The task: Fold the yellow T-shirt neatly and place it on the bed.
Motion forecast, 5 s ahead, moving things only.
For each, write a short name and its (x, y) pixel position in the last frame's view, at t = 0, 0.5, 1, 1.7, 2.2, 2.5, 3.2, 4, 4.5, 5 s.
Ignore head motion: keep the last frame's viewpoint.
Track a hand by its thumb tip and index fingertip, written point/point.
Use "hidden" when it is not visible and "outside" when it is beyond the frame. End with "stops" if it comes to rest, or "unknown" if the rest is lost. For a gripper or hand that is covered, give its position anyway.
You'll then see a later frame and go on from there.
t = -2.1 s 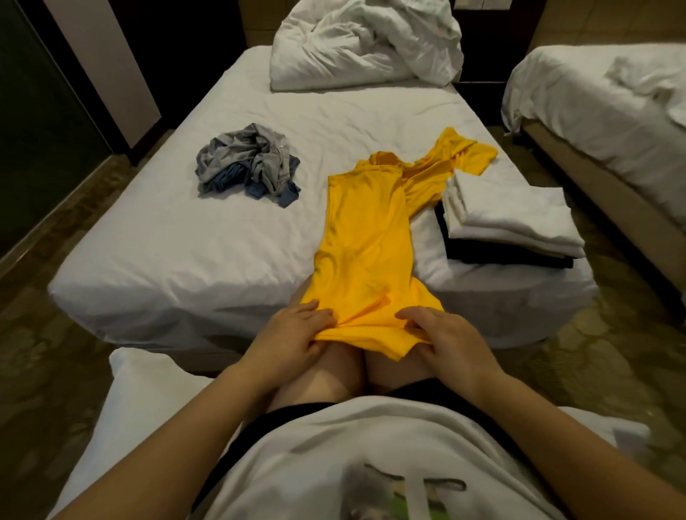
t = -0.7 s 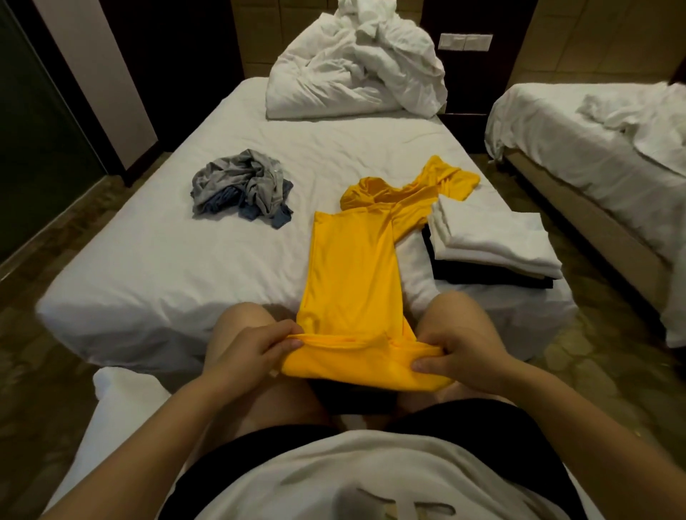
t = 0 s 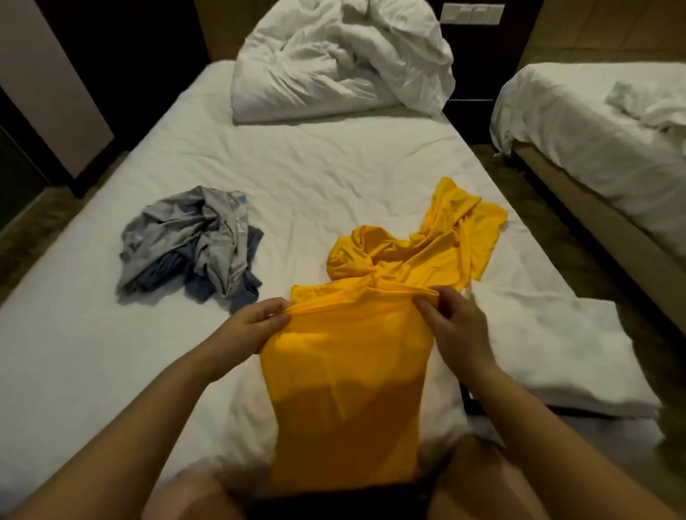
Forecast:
yellow T-shirt: (346, 381) (343, 358) (344, 362) (347, 392) (347, 435) (346, 469) (348, 403) (345, 375) (345, 364) (342, 365)
left hand: (293, 312)/(299, 320) (301, 292)/(303, 296) (298, 337)/(284, 331) (287, 460)/(276, 433) (291, 501)/(292, 500) outside (268, 375)/(270, 366) (286, 347)/(274, 338) (288, 331)/(286, 324) (340, 371)/(337, 351)
right hand: (415, 298)/(415, 297) (388, 281)/(392, 286) (387, 339)/(404, 329) (416, 464)/(426, 447) (416, 517)/(403, 489) outside (398, 370)/(403, 363) (395, 330)/(397, 329) (386, 317)/(392, 314) (345, 366)/(347, 342)

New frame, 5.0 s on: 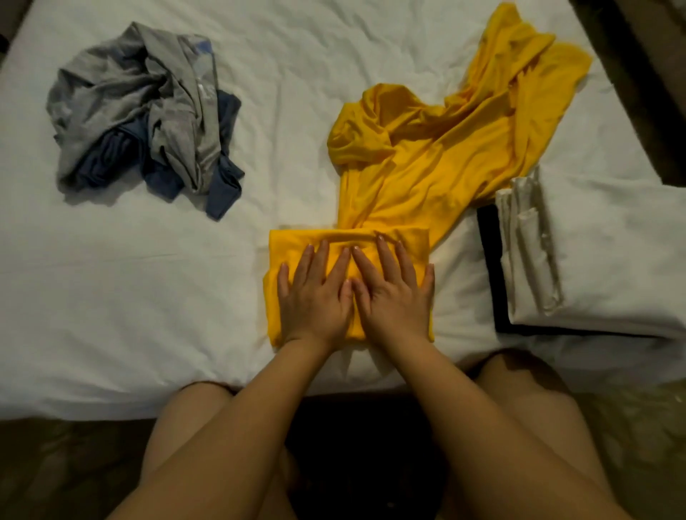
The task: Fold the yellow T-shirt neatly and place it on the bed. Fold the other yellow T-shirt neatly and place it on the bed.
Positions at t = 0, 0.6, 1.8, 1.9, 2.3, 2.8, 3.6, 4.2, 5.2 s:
yellow T-shirt: (349, 279) (350, 301) (681, 250) (667, 250) (623, 255) (607, 259) (661, 253) stops
yellow T-shirt with printed logo: (452, 145) (452, 145) (452, 145) (452, 145) (452, 145) (452, 145) (452, 145) (444, 151) (409, 187)
left hand: (347, 285)/(344, 260) (289, 275)/(257, 238) (620, 216)/(576, 171) (612, 222)/(588, 163) (595, 246)/(576, 212) (594, 247)/(580, 199) (338, 291)/(318, 243) (334, 253)/(331, 231) unknown
right hand: (354, 280)/(356, 251) (410, 272)/(419, 238) outside outside (623, 217)/(637, 181) (607, 222)/(630, 184) (373, 279)/(391, 251) (341, 265)/(342, 266) unknown

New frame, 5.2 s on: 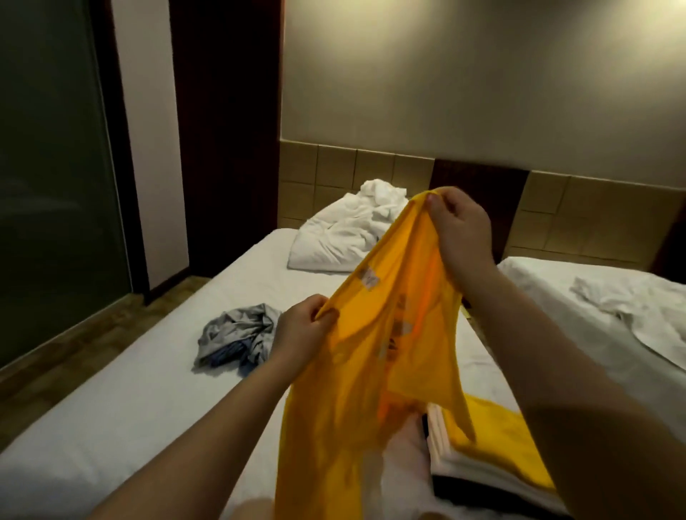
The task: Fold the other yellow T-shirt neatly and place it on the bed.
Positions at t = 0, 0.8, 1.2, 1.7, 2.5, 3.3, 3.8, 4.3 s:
yellow T-shirt with printed logo: (370, 354) (359, 249) (401, 229) (411, 254) (411, 253) (382, 279) (362, 393) (360, 401)
left hand: (336, 304)/(336, 315) (309, 34)/(324, 69) outside/(333, 40) (350, 84)/(368, 93) (349, 48)/(355, 61) (355, 104)/(342, 127) (365, 243)/(373, 253) (375, 242)/(374, 257)
right hand: (431, 191)/(420, 192) (539, 52)/(532, 64) (570, 26)/(561, 36) (557, 95)/(540, 99) (560, 80)/(549, 87) (497, 126)/(484, 141) (371, 251)/(356, 248) (369, 267)/(358, 242)

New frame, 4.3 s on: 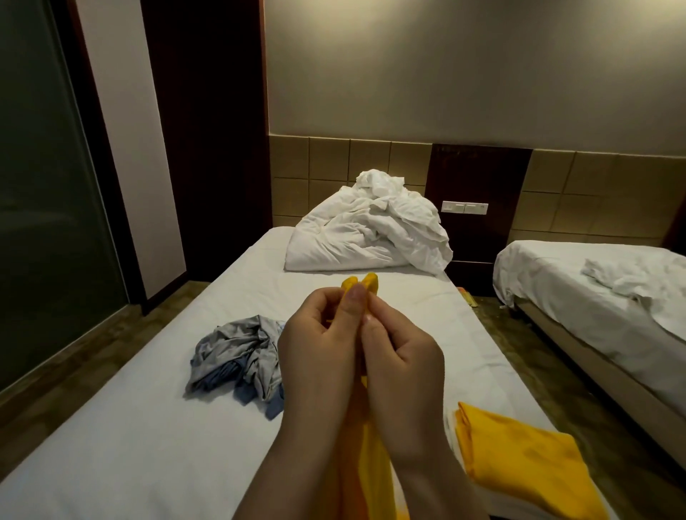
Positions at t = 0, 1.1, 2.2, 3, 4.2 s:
yellow T-shirt with printed logo: (362, 456) (366, 334) (314, 248) (378, 265) (450, 315)
left hand: (366, 282)/(367, 296) (366, 247)/(388, 253) (293, 87)/(323, 108) (369, 132)/(368, 107) (408, 304)/(408, 284)
right hand: (361, 310)/(345, 278) (394, 252)/(407, 231) (432, 137)/(446, 161) (386, 89)/(377, 116) (442, 134)/(455, 145)

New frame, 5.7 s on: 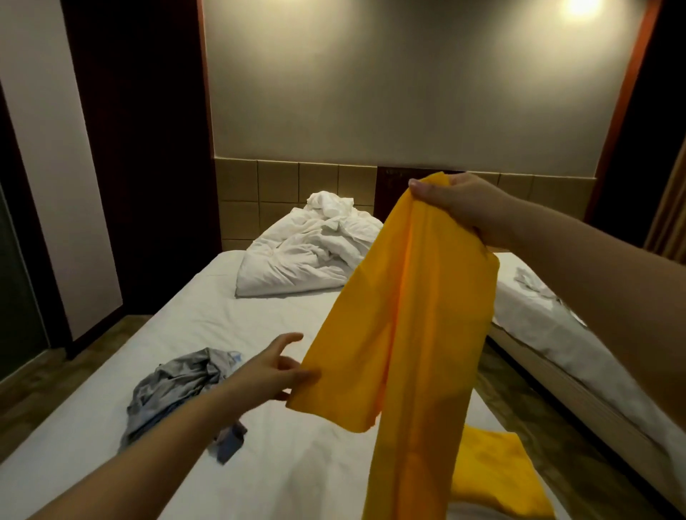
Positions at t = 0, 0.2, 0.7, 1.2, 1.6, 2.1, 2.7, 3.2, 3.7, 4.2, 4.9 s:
yellow T-shirt with printed logo: (418, 348) (408, 351) (406, 369) (406, 359) (385, 392) (329, 318) (325, 195) (334, 285) (328, 247) (314, 376) outside
left hand: (320, 365)/(313, 340) (362, 326)/(351, 318) (311, 279)/(299, 276) (298, 277)/(296, 252) (239, 314)/(250, 280) (272, 235)/(272, 244) (249, 140)/(247, 148) (251, 179)/(255, 185) (251, 182)/(249, 186) (218, 371)/(219, 373) outside
right hand: (408, 181)/(414, 189) (380, 186)/(387, 193) (438, 282)/(423, 258) (474, 277)/(440, 253) (527, 292)/(427, 264) (369, 221)/(367, 225) (380, 132)/(386, 133) (374, 175)/(377, 182) (367, 163)/(373, 169) (368, 373)/(376, 359) outside

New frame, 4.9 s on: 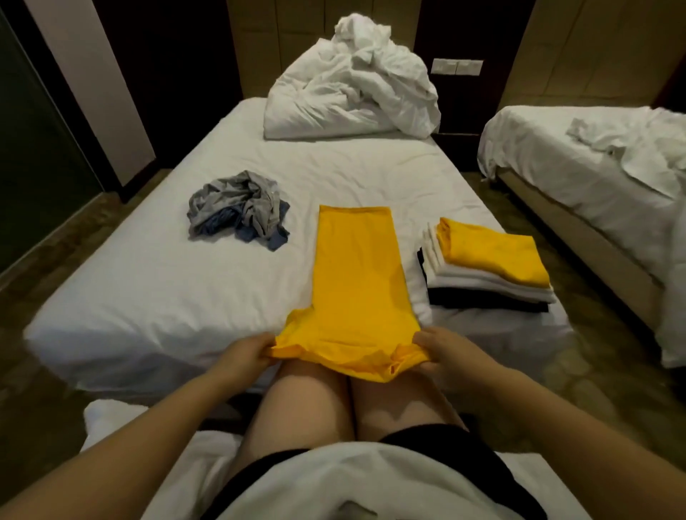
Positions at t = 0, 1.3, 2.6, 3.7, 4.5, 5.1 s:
yellow T-shirt with printed logo: (359, 295) (357, 304) (359, 314) (367, 309) (365, 307) (365, 315)
left hand: (276, 356)/(276, 358) (269, 342)/(270, 341) (314, 373)/(301, 347) (348, 370)/(365, 336) (309, 353)/(323, 347) (322, 402)/(320, 377)
right hand: (403, 365)/(411, 353) (386, 400)/(377, 385) (382, 419)/(380, 386) (385, 405)/(378, 389) (394, 411)/(386, 383) (373, 429)/(376, 383)

